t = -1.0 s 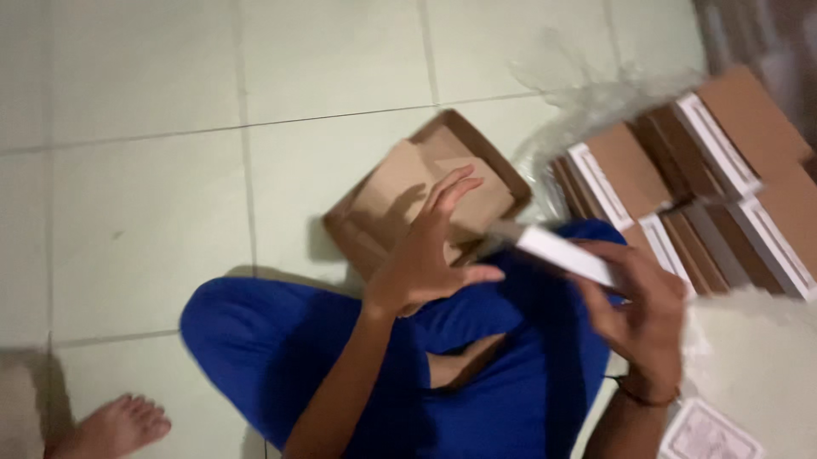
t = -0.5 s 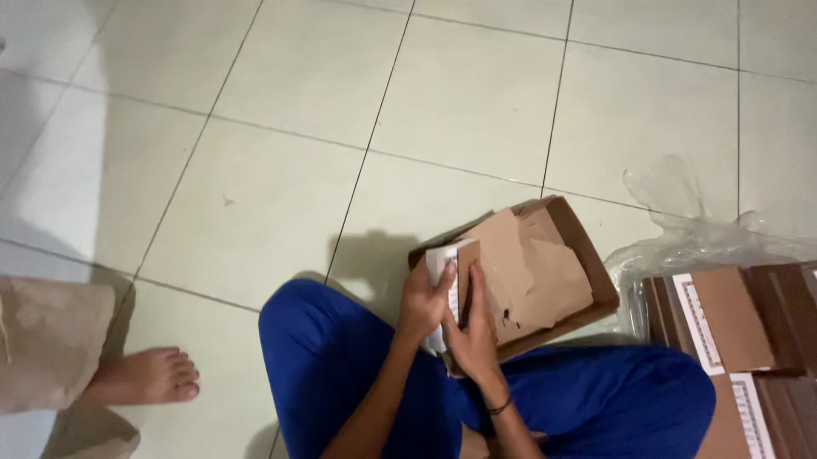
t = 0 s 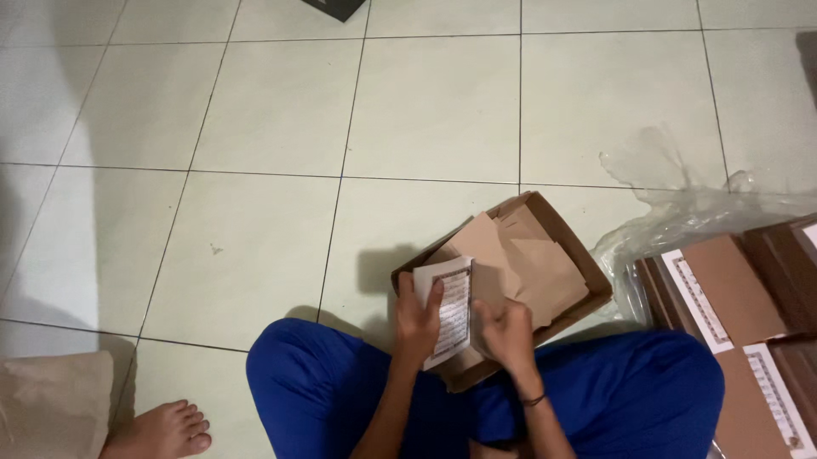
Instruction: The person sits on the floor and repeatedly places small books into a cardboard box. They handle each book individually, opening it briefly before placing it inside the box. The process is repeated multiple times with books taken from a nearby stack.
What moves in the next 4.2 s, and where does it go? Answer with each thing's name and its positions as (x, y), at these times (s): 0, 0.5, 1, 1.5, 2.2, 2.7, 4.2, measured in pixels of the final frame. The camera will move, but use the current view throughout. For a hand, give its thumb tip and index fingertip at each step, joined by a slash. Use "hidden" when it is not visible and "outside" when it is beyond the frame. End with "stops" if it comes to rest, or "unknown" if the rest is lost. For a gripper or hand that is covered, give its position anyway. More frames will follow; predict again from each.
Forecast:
small white book with ornate border: (446, 312) (449, 311) (449, 313) (450, 315) (456, 328) (417, 291) (441, 310)
brown paper wrapper: (486, 300) (507, 278) (515, 287) (521, 290) (516, 319) (456, 278) (530, 272)
left hand: (437, 288)/(430, 290) (450, 305)/(435, 287) (452, 310)/(434, 293) (456, 313)/(437, 294) (460, 329)/(441, 301) (417, 289)/(390, 274) (444, 317)/(419, 293)
right hand: (479, 311)/(485, 326) (494, 291)/(495, 296) (483, 295)/(501, 294) (493, 296)/(511, 292) (508, 307)/(531, 316) (469, 331)/(472, 289) (502, 303)/(504, 297)

